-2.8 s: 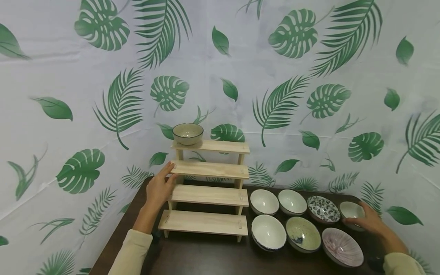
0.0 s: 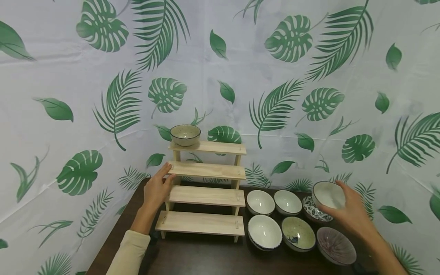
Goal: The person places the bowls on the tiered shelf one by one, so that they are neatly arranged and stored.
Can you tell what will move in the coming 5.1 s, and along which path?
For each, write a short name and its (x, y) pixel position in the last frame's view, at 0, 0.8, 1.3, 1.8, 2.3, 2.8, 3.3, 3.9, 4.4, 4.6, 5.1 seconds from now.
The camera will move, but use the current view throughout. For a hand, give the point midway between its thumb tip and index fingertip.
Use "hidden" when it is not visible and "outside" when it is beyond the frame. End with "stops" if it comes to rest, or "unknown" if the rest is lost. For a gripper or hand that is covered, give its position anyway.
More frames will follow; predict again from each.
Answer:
white bowl with thin dark rim: (329, 197) (311, 188) (299, 183) (292, 179) (284, 174) (275, 171) (267, 166) (258, 159) (250, 153) (248, 151) (241, 149)
right hand: (328, 191) (311, 183) (299, 178) (292, 175) (284, 170) (275, 168) (268, 162) (258, 156) (252, 150) (249, 148) (242, 147)

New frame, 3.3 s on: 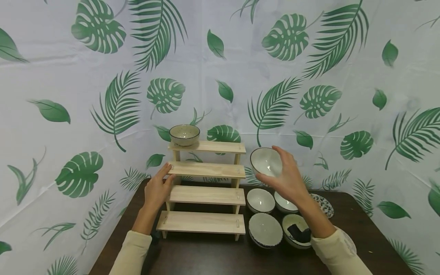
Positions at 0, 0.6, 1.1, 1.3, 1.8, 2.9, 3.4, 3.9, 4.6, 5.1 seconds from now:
white bowl with thin dark rim: (266, 163) (257, 157) (250, 151) (247, 149) (240, 148) (233, 141) (231, 139) stops
right hand: (267, 160) (257, 154) (251, 148) (248, 146) (241, 145) (234, 137) (233, 135) (232, 134) (231, 132) (237, 132)

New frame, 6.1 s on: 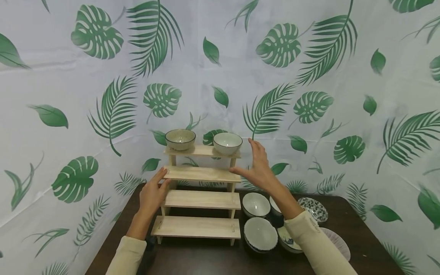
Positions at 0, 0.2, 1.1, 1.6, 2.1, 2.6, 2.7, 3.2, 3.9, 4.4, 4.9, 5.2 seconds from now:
right hand: (242, 153) (244, 156) (257, 173) (265, 180) (271, 187) (274, 190) (275, 191) (277, 195) (292, 205) (306, 211) (316, 219) (321, 223)

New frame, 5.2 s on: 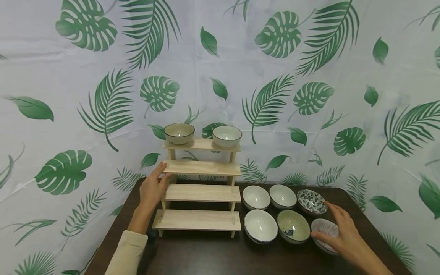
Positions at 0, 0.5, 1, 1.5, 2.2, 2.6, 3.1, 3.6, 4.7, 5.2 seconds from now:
pink striped bowl: (327, 235) (327, 235) (328, 234) (327, 233) (330, 229) (330, 223) (318, 216) (302, 198) (289, 200) (274, 197)
right hand: (321, 216) (324, 221) (326, 228) (326, 231) (330, 229) (330, 221) (320, 215) (309, 211) (282, 205) (271, 200)

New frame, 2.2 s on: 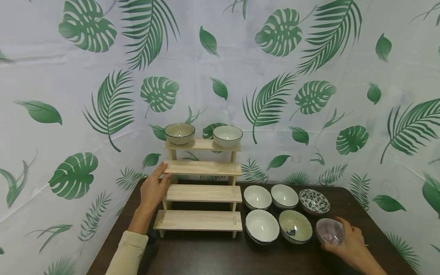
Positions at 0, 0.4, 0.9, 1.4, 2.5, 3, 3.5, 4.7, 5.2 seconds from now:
pink striped bowl: (331, 232) (332, 225) (323, 220) (313, 215) (286, 208) (274, 203) (263, 200) (226, 192) (215, 185)
right hand: (332, 229) (333, 221) (322, 215) (311, 212) (283, 205) (272, 201) (261, 198) (226, 191) (214, 183)

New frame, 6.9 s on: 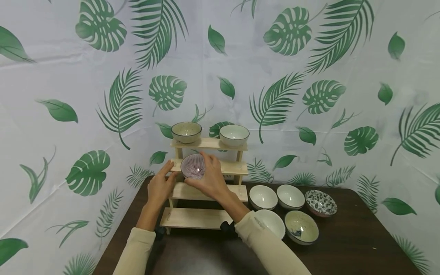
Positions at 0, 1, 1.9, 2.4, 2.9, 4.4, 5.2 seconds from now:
pink striped bowl: (195, 167) (187, 161) stops
right hand: (195, 165) (189, 159) (187, 154) (187, 153) (187, 156) (215, 175) (240, 184)

